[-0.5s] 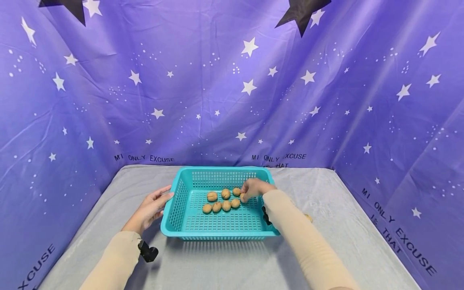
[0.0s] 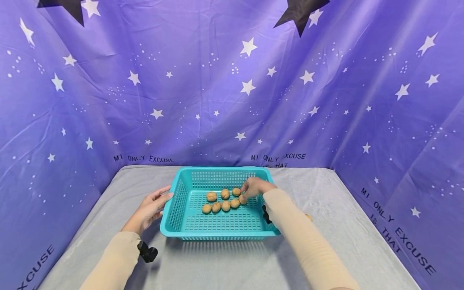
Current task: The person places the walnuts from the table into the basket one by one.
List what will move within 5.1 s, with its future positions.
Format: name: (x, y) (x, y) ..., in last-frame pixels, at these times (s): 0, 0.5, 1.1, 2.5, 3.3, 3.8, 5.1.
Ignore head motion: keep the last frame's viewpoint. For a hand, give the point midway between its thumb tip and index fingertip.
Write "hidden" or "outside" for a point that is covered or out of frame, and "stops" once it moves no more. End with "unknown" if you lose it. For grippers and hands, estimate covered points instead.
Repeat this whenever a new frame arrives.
brown walnut: (309, 217) (309, 217) (309, 217) (309, 217) (306, 219) (306, 219) (299, 192)
right hand: (244, 198) (243, 189) (250, 182) (300, 200) (306, 220) (307, 221) (298, 193)

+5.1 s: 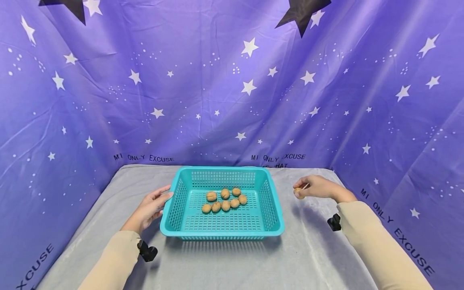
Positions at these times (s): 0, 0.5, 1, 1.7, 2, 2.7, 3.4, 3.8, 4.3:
brown walnut: (299, 193) (286, 186) (266, 180) (249, 184) (244, 190) (241, 209) stops
right hand: (298, 193) (286, 187) (266, 182) (248, 186) (243, 191) (240, 211) (239, 209) (239, 204) (245, 200)

